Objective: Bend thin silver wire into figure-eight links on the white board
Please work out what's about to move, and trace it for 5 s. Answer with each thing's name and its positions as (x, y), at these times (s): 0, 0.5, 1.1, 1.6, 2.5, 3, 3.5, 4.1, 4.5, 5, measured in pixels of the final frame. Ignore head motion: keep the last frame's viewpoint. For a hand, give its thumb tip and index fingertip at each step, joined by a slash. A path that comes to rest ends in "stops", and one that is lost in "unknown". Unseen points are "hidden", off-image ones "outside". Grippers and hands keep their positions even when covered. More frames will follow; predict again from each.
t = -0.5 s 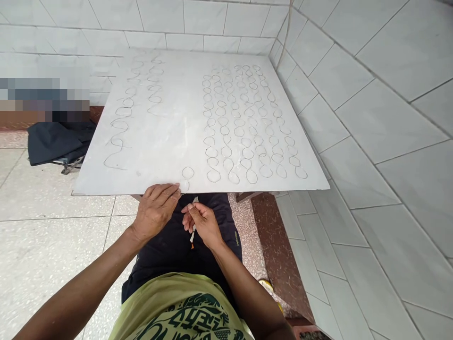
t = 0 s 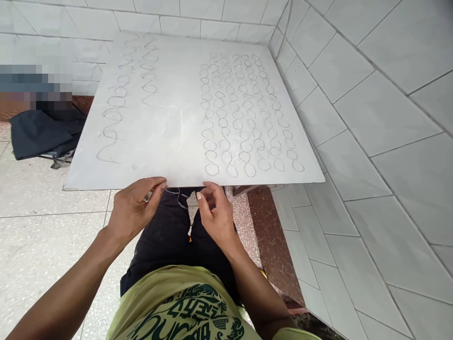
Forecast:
thin silver wire link: (180, 195) (178, 201) (182, 199) (183, 205) (175, 199) (177, 202) (181, 204) (180, 208) (181, 211) (177, 218)
left hand: (164, 190)/(170, 183) (170, 194)/(174, 189) (184, 207)/(185, 206) (186, 213)/(186, 211) (181, 207)/(181, 206) (180, 207)/(182, 202) (172, 199)/(177, 199) (168, 198)/(174, 201) (167, 191)/(181, 196) (162, 189)/(174, 205)
right hand: (199, 196)/(201, 186) (185, 204)/(185, 204) (189, 207)/(187, 214) (194, 196)/(191, 208) (188, 210)/(186, 215) (189, 212)/(189, 221) (192, 212)/(191, 219) (194, 215)/(192, 222) (192, 215)/(190, 221) (190, 221)/(187, 227)

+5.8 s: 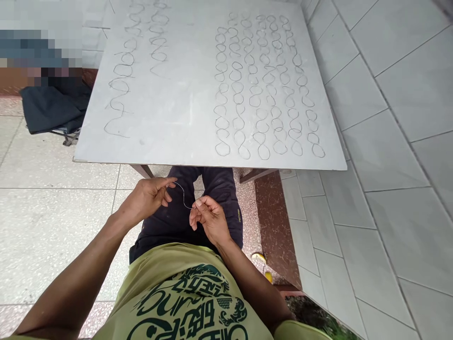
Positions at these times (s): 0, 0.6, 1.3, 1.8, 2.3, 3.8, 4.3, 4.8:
thin silver wire link: (183, 194) (187, 185) (191, 179) (191, 181) (194, 179) (190, 181) (186, 184) (185, 181)
left hand: (168, 186)/(178, 181) (168, 188)/(170, 187) (176, 196)/(176, 194) (175, 182)/(177, 181) (170, 175)/(172, 176) (170, 176)/(173, 170) (188, 195)/(189, 191) (186, 195)/(187, 190)

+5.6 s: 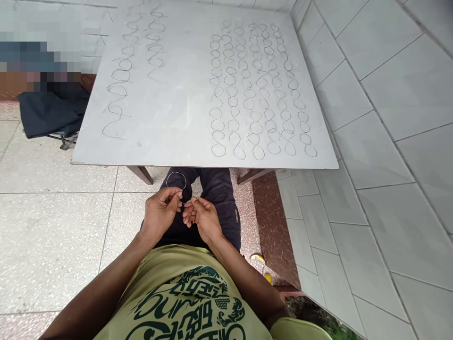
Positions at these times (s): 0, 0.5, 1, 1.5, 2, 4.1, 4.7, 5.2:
thin silver wire link: (180, 182) (181, 170) (161, 89) (153, 89) stops
thin silver wire link: (216, 96) (216, 96) (216, 96) (216, 96) (216, 96) (183, 158) (188, 171) (195, 176)
left hand: (182, 194)/(183, 192) (171, 161)/(174, 162) (147, 83)/(151, 87) (143, 83)/(145, 86) (181, 99)/(185, 99) (170, 165)/(171, 165) (191, 181)/(189, 189) (197, 187)/(193, 196)
right hand: (192, 196)/(187, 206) (198, 200)/(192, 210) (196, 202)/(193, 212) (195, 201)/(192, 210) (194, 199)/(192, 209) (253, 248)/(219, 249) (201, 180)/(194, 185) (199, 185)/(194, 187)

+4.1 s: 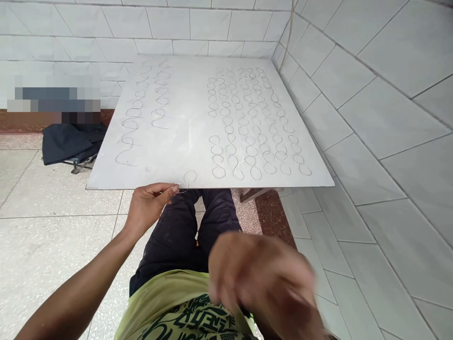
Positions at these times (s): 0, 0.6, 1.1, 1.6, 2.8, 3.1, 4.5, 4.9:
thin silver wire link: (188, 181) (193, 192) (199, 197) (198, 199) (198, 204) (192, 199) (188, 199) (190, 205)
left hand: (177, 187)/(177, 187) (195, 202)/(193, 209) (201, 208)/(197, 216) (196, 209)/(188, 222) (198, 216)/(199, 212) (192, 211)/(192, 209) (189, 211)/(190, 209) (190, 219)/(191, 216)
right hand: (253, 265)/(224, 268) (204, 201)/(198, 206) (203, 206)/(198, 208) (203, 207)/(202, 212) (204, 200)/(206, 202) (201, 202)/(202, 206) (201, 206)/(199, 210) (196, 208)/(197, 217)

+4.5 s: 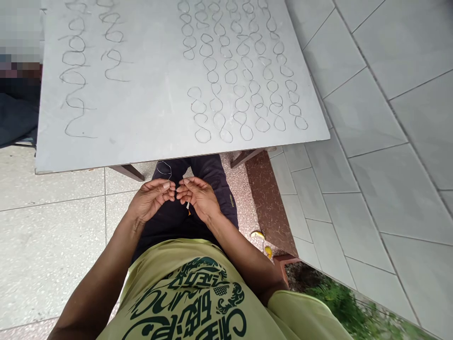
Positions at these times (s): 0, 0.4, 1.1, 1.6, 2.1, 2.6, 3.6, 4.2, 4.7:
left hand: (171, 186)/(172, 184) (173, 194)/(175, 191) (161, 177)/(164, 176) (153, 170)/(156, 178) (156, 170)/(157, 178) (158, 167)/(161, 174) (153, 169)/(156, 177) (153, 167)/(157, 176) (152, 173)/(163, 176)
right hand: (183, 179)/(182, 184) (179, 182)/(182, 191) (182, 179)/(185, 186) (188, 179)/(184, 184) (189, 176)/(184, 182) (168, 189)/(174, 176) (193, 185)/(191, 178) (184, 183)/(186, 190) (186, 186)/(186, 192)

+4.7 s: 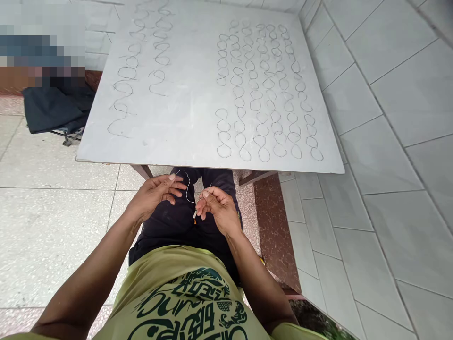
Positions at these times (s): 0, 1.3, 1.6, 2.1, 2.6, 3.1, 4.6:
thin silver wire link: (188, 185) (183, 180) (183, 179) (160, 119) (153, 102) hidden (156, 94)
thin silver wire link: (222, 120) (222, 120) (222, 120) (222, 120) (222, 120) (222, 120) (196, 142)
left hand: (177, 175)/(183, 180) (180, 188)/(182, 185) (179, 188)/(182, 184) (152, 119)/(156, 123) (144, 99)/(146, 101) (165, 104)/(169, 106) (181, 155)/(184, 151)
right hand: (204, 193)/(202, 198) (199, 187)/(195, 194) (200, 183)/(196, 192) (204, 193)/(199, 202) (202, 198)/(199, 207) (205, 201)/(201, 210) (201, 197)/(199, 206)

